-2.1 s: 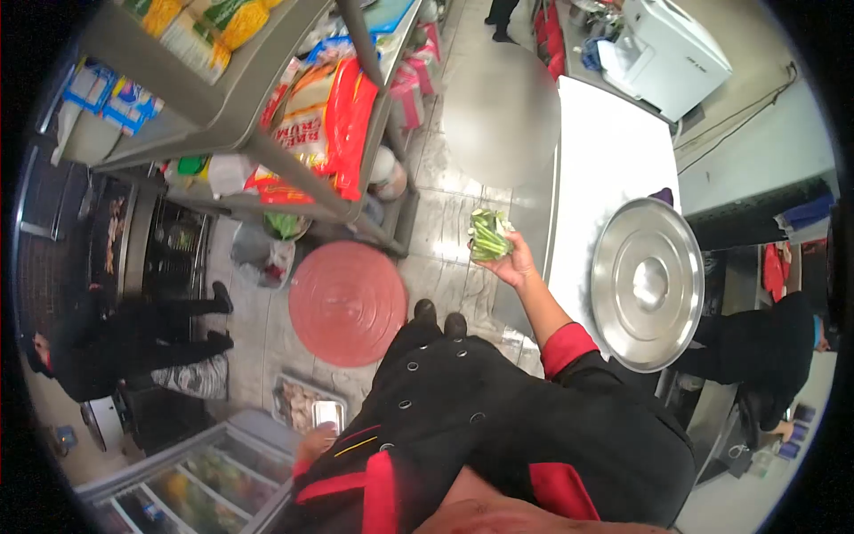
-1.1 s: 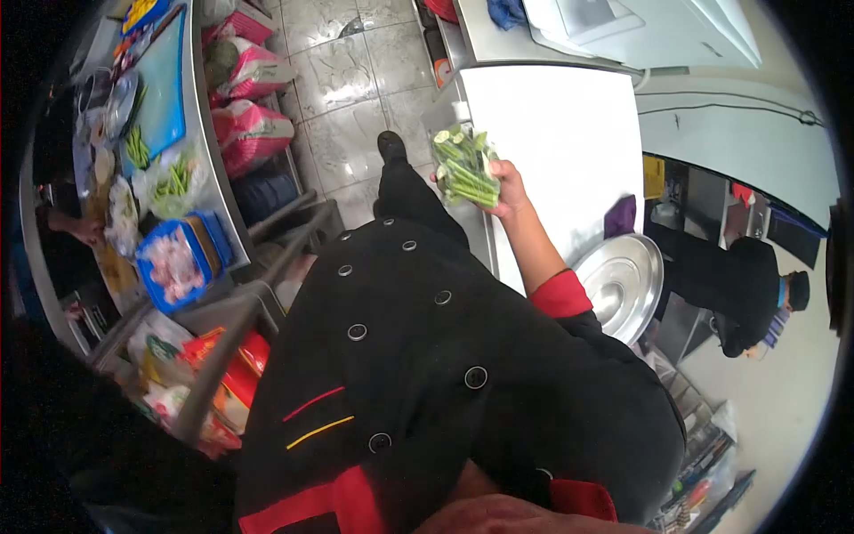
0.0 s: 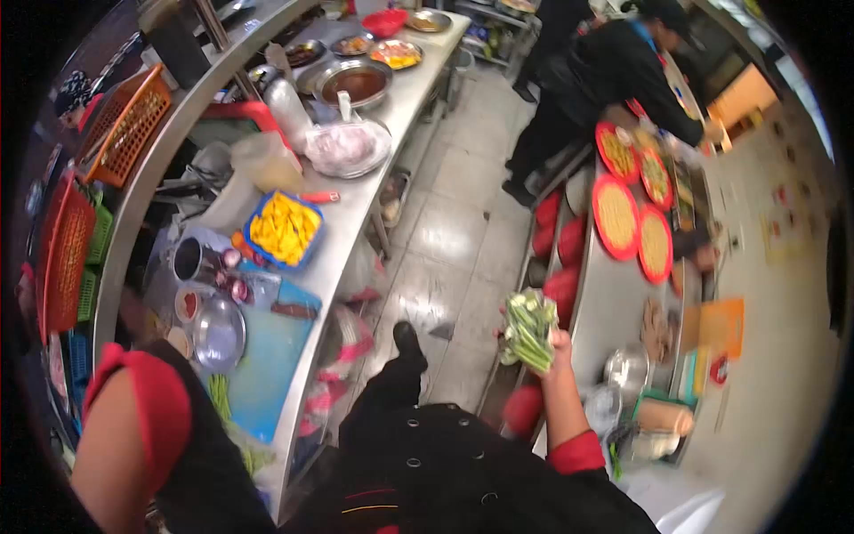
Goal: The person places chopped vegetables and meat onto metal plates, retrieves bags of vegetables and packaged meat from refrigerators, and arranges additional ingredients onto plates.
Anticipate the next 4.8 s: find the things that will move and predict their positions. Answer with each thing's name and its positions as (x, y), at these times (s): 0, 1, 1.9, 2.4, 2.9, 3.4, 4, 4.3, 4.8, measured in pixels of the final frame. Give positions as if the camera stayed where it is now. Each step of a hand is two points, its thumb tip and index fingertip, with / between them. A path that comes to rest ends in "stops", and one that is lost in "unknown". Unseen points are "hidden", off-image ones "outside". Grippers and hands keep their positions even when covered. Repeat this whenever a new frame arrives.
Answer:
clear bag of green vegetables: (528, 328) (388, 23) (388, 28) (380, 56) (346, 33) hidden hidden hidden hidden
metal plate of pineapple and meat: (396, 55) (396, 55) (389, 53) (388, 42) (359, 22) hidden hidden hidden hidden
metal plate of carrots and mixed vegetables: (352, 45) (352, 45) (352, 45) (352, 45) (352, 45) (352, 45) (378, 45) (398, 9) (343, 51)
right hand: (551, 332)/(524, 291) (393, 17)/(391, 17) (392, 33)/(382, 20) (436, 31)/(435, 30) outside (424, 34)/(419, 37) (395, 45)/(399, 46) (430, 6)/(425, 5) (402, 3)/(383, 12)

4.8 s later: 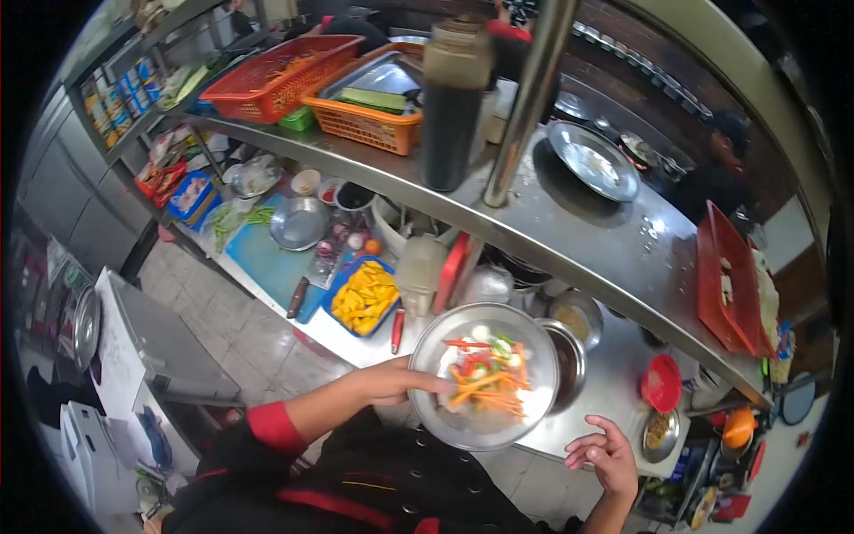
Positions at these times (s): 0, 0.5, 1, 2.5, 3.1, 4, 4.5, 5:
metal plate of carrots and mixed vegetables: (483, 376) (281, 327) (235, 282) (207, 203) (220, 222) (263, 266) stops
pinch of shredded carrots: hidden hidden hidden (251, 57) (312, 42) (240, 246) hidden hidden
left hand: (442, 383)/(458, 367) (253, 339)/(267, 336) (202, 284)/(220, 285) (181, 174)/(199, 193) (188, 201)/(207, 221) (239, 248)/(245, 263) (178, 191)/(178, 191) (189, 181)/(192, 194)
right hand: (590, 446)/(589, 416) (336, 334)/(335, 318) (277, 271)/(284, 259) (242, 57)/(258, 52) (303, 42)/(316, 38) (243, 245)/(244, 240) (228, 225)/(231, 216) (198, 181)/(204, 182)

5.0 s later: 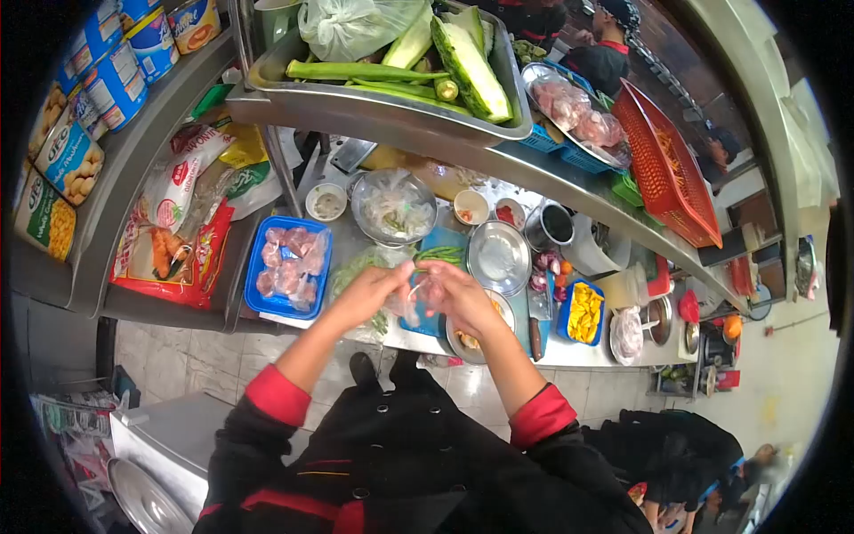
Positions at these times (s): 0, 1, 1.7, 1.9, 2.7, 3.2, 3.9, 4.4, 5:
small plastic bag of raw meat: (415, 287) (492, 316) (503, 326) (509, 325) (508, 323) (511, 310) (493, 323) (420, 207) hidden
left hand: (406, 270)/(407, 287) (490, 320)/(487, 325) (496, 315)/(499, 319) (503, 315)/(506, 320) (503, 312)/(503, 318) (510, 306)/(508, 312) (478, 300)/(480, 308) (425, 207)/(418, 192) (294, 264)/(292, 261)
right hand: (439, 266)/(423, 259) (502, 296)/(498, 292) (511, 316)/(505, 308) (516, 321)/(512, 306) (511, 313)/(503, 306) (515, 291)/(507, 290) (520, 315)/(509, 307) (491, 315)/(489, 302) (478, 319)/(478, 308)

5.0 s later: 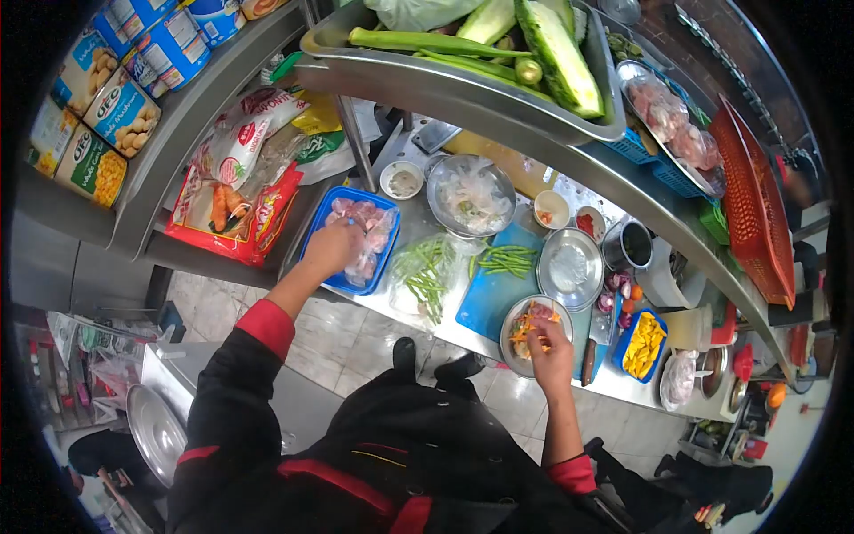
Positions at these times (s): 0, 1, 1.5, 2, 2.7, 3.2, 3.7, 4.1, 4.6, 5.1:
small plastic bag of raw meat: (355, 242) (426, 337) (484, 354) (506, 368) (545, 328) (554, 337) (554, 346) (550, 342) stops
left hand: (356, 238)/(354, 235) (411, 317)/(410, 318) (482, 357)/(478, 354) (515, 357)/(515, 362) (543, 317)/(544, 321) (561, 330)/(558, 325) (559, 325)/(563, 338) (553, 324)/(553, 328) (557, 322)/(557, 322) (556, 321)/(559, 322)
right hand: (534, 332)/(537, 320) (431, 343)/(436, 320) (491, 353)/(497, 338) (516, 370)/(524, 356) (558, 324)/(551, 312) (563, 331)/(560, 315) (564, 330)/(551, 323) (552, 336)/(549, 328) (571, 336)/(568, 322) (565, 344)/(557, 327)

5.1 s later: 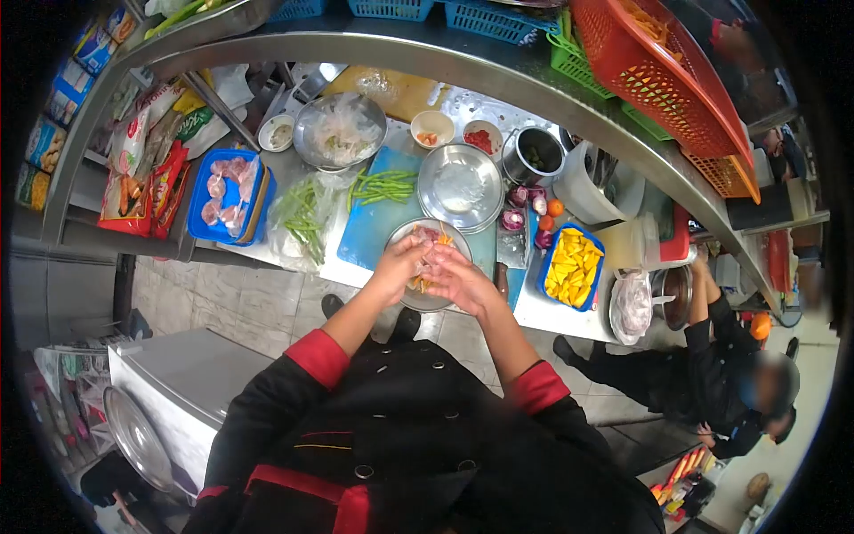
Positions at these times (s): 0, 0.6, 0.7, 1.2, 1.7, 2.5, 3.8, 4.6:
small plastic bag of raw meat: (424, 260) (342, 142) (335, 111) hidden hidden hidden hidden hidden
blue tray of bagged meat: (224, 195) (224, 195) (224, 195) (227, 194) (202, 137) (196, 132) (226, 193) (226, 193)
left hand: (425, 238)/(432, 240) (350, 133)/(350, 130) (341, 116)/(337, 105) (195, 187)/(193, 185) (164, 135)/(165, 141) (153, 138)/(159, 142) (415, 248)/(415, 240) (420, 248)/(424, 244)
right hand: (440, 264)/(433, 247) (439, 262)/(442, 251) (429, 255)/(428, 243) (303, 224)/(299, 211) (243, 214)/(245, 204) (233, 203)/(234, 179) (437, 232)/(453, 225) (428, 255)/(427, 238)

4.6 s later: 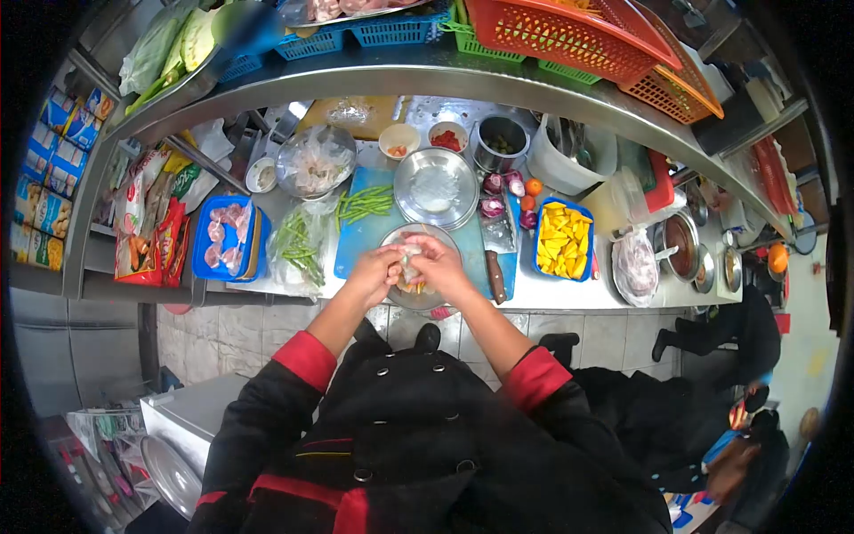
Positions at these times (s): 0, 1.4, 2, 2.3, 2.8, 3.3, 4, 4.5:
small plastic bag of pale seafood: (410, 262) (395, 249) (401, 248) (395, 255) (401, 270) (391, 268) (398, 251) (360, 217)
left hand: (400, 249)/(404, 245) (392, 216)/(389, 226) (390, 233)/(396, 239) (397, 248)/(400, 253) (398, 259)/(395, 263) (393, 261)/(397, 270) (399, 239)/(397, 237) (363, 185)/(370, 188)
right hand: (409, 254)/(406, 239) (416, 247)/(418, 241) (408, 261)/(416, 245) (392, 266)/(401, 240) (406, 269)/(422, 257) (394, 267)/(409, 244) (409, 246)/(402, 233) (416, 252)/(422, 243)

